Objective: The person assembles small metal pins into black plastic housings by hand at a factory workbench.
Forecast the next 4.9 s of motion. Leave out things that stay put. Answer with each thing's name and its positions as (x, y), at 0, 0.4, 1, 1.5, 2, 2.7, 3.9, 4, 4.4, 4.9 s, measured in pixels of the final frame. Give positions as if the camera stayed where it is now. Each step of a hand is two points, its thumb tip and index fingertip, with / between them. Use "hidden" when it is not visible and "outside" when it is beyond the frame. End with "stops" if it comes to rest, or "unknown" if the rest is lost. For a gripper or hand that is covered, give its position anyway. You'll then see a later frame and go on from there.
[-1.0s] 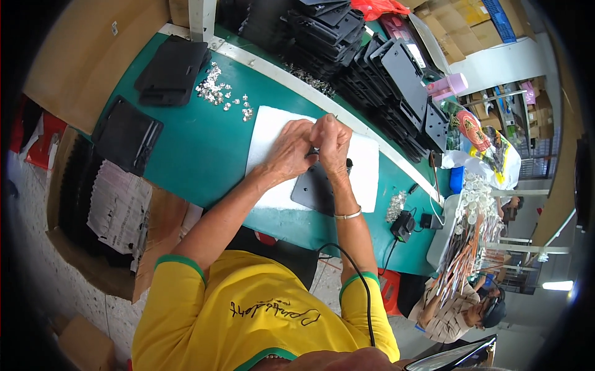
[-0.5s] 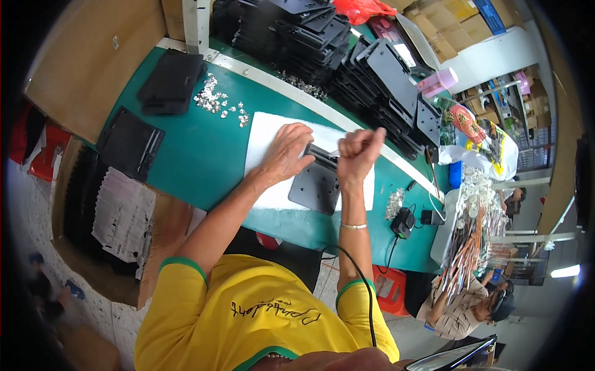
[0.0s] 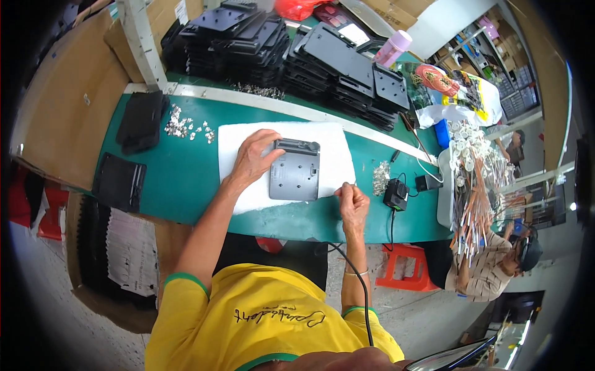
black plastic housing: (295, 170) (290, 163) (323, 152) (308, 191) (302, 145) (387, 99) (390, 83) stops
small thin metal hand tool: (335, 195) hidden hidden hidden hidden hidden hidden hidden hidden (310, 152)
left hand: (279, 153)/(281, 138) (269, 146)/(268, 134) (272, 143)/(275, 133) (285, 162)/(292, 158) (277, 141)/(286, 136) (285, 146)/(295, 141) (287, 155)/(294, 148) (286, 155)/(293, 148) (284, 156)/(292, 147) (268, 131)/(266, 121)
right hand: (346, 183)/(338, 196) (316, 190)/(315, 187) (345, 178)/(339, 178) (340, 167)/(336, 177) (300, 165)/(298, 162) (398, 122)/(400, 114) (408, 95)/(405, 101) (407, 95)/(403, 101) (405, 104)/(407, 100) (308, 152)/(308, 142)

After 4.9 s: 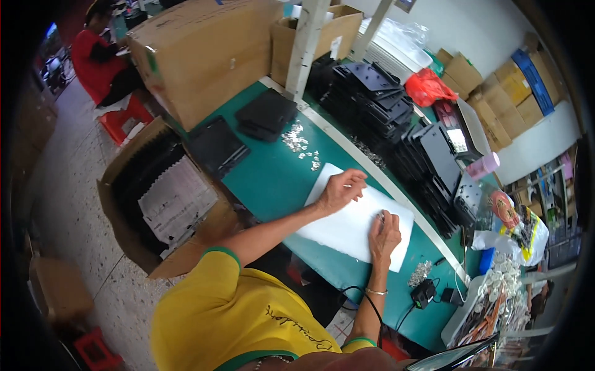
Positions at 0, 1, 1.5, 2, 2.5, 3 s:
black plastic housing: (218, 147) (223, 134) (232, 150) (215, 139) (354, 226) (364, 203)
small thin metal hand tool: (381, 220) (367, 205) (366, 203) (367, 204) (387, 215) (375, 211)
left hand: (362, 185)/(365, 177) (216, 145)/(215, 131) (225, 179)/(230, 166) (211, 161)/(207, 151) (330, 223)/(342, 216) (353, 191)/(358, 171)
right hand: (379, 219)/(384, 212) (369, 209)/(373, 211) (368, 206)/(371, 209) (370, 210)/(372, 210) (387, 213)/(388, 209) (379, 213)/(389, 208)

